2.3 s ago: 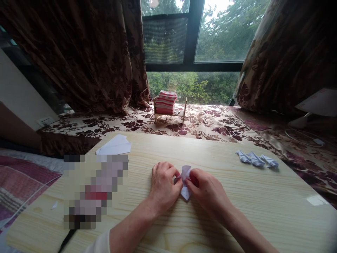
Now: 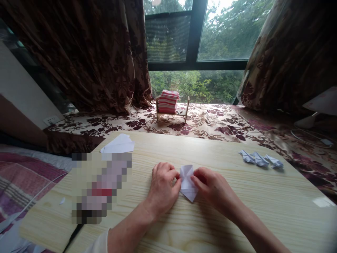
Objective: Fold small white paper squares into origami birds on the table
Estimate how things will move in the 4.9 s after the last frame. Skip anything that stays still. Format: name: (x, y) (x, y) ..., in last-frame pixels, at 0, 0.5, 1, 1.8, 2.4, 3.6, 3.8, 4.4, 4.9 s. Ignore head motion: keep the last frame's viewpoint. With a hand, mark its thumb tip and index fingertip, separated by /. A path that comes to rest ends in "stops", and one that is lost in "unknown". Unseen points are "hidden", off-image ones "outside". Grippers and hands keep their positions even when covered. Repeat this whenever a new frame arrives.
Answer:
left hand: (179, 178)/(180, 182) (177, 177)/(178, 181) (178, 178)/(181, 184) (183, 197)/(187, 197) (183, 200)/(189, 197) (185, 205)/(191, 196) (185, 206)/(192, 196) (182, 197)/(187, 190) (182, 182)/(181, 183)
right hand: (193, 178)/(195, 184) (194, 180)/(195, 187) (191, 181)/(189, 186) (195, 174)/(190, 172) (191, 176)/(194, 183) (193, 183)/(195, 187) (193, 184)/(194, 189) (193, 186)/(191, 191) (194, 186)/(193, 192)

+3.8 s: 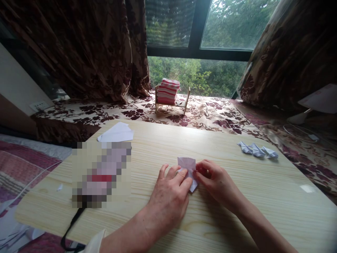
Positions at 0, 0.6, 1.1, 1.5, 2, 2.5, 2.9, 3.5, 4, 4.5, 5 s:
folded white origami paper: (188, 172) (187, 173) (188, 174) (189, 175) (190, 175) (192, 175) (191, 176) (189, 178) stops
left hand: (188, 191)/(194, 183) (185, 183)/(190, 177) (184, 169)/(183, 170) (185, 169)/(185, 170) (184, 171)/(187, 172) (188, 175)/(188, 177) (188, 175)/(187, 176) (185, 172)/(186, 177) (185, 175)/(187, 179) (186, 177)/(188, 178) (186, 181)/(188, 180)
right hand: (195, 171)/(196, 176) (194, 174)/(192, 178) (195, 173)/(194, 179) (195, 173)/(194, 179) (195, 174)/(194, 179) (195, 174)/(194, 179) (194, 174)/(193, 180) (194, 176)/(193, 181) (193, 176)/(191, 180) (193, 177)/(189, 181) (195, 179)/(185, 179)

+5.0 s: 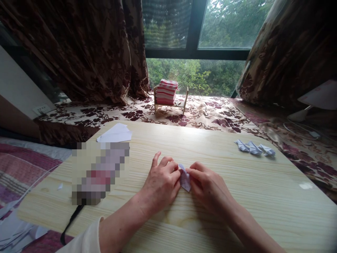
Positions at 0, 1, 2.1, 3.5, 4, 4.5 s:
folded white origami paper: (184, 178) (184, 176) (183, 173) (181, 174) (178, 175) (178, 175)
left hand: (181, 179)/(183, 178) (179, 179)/(183, 177) (193, 200)/(189, 178) (184, 196)/(186, 176) (176, 184)/(181, 171) (172, 174)/(176, 167)
right hand: (189, 177)/(180, 177) (194, 178)/(180, 175) (194, 177)/(181, 175) (197, 163)/(187, 163) (189, 172)/(181, 174) (189, 172)/(182, 174)

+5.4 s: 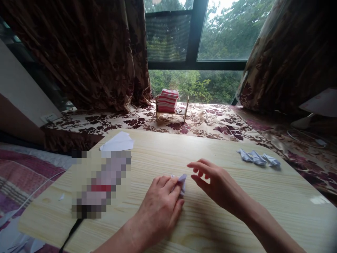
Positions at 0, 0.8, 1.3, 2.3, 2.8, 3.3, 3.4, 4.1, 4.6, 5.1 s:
left hand: (183, 199)/(187, 184) (192, 213)/(187, 188) (189, 213)/(186, 187) (190, 211)/(187, 190) (190, 210)/(187, 190) (190, 210)/(187, 190) (190, 210)/(187, 189) (189, 209)/(187, 190) (191, 211)/(188, 192) (190, 213)/(187, 192)
right hand: (194, 177)/(186, 170) (196, 185)/(184, 185) (189, 190)/(180, 186) (191, 188)/(178, 187) (189, 188)/(181, 186) (192, 189)/(181, 183) (191, 188)/(181, 183) (192, 192)/(179, 185) (196, 196)/(180, 183) (199, 198)/(180, 184)

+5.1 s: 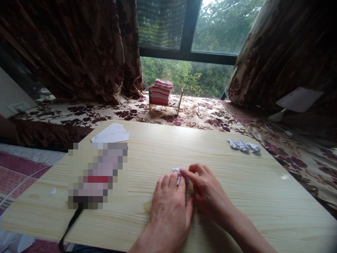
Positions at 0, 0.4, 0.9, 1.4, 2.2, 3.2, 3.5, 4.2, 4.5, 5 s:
folded white origami paper: (180, 175) (181, 175) (181, 178) (181, 176) (183, 179) (191, 160) (191, 161) (192, 165) (193, 164) (196, 162)
left hand: (189, 195)/(185, 178) (188, 201)/(185, 180) (176, 178)/(180, 172) (177, 179)/(180, 172) (180, 175)/(184, 173) (189, 155)/(186, 150) (192, 156)/(196, 160) (192, 163)/(203, 164) (195, 159)/(200, 161) (197, 157)/(202, 159)
right hand: (196, 182)/(178, 171) (195, 182)/(178, 172) (197, 182)/(177, 172) (197, 184)/(183, 173) (200, 185)/(187, 180) (197, 162)/(193, 162) (199, 162)/(197, 155) (199, 163)/(195, 162) (197, 162)/(195, 160) (199, 159)/(197, 160)

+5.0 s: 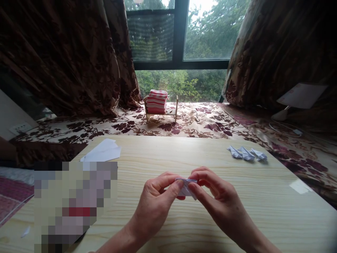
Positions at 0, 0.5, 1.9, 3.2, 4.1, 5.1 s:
folded white origami paper: (186, 188) (185, 184) (186, 192) (190, 191) (189, 194) (182, 187)
left hand: (187, 181)/(194, 183) (180, 175)/(185, 177) (186, 186)/(190, 193) (186, 186)/(189, 193) (189, 189)/(190, 200) (181, 181)/(183, 182)
right hand: (191, 184)/(189, 184) (191, 182)/(188, 175) (189, 184)/(187, 192) (191, 175)/(188, 186) (189, 184)/(191, 198) (191, 183)/(189, 181)

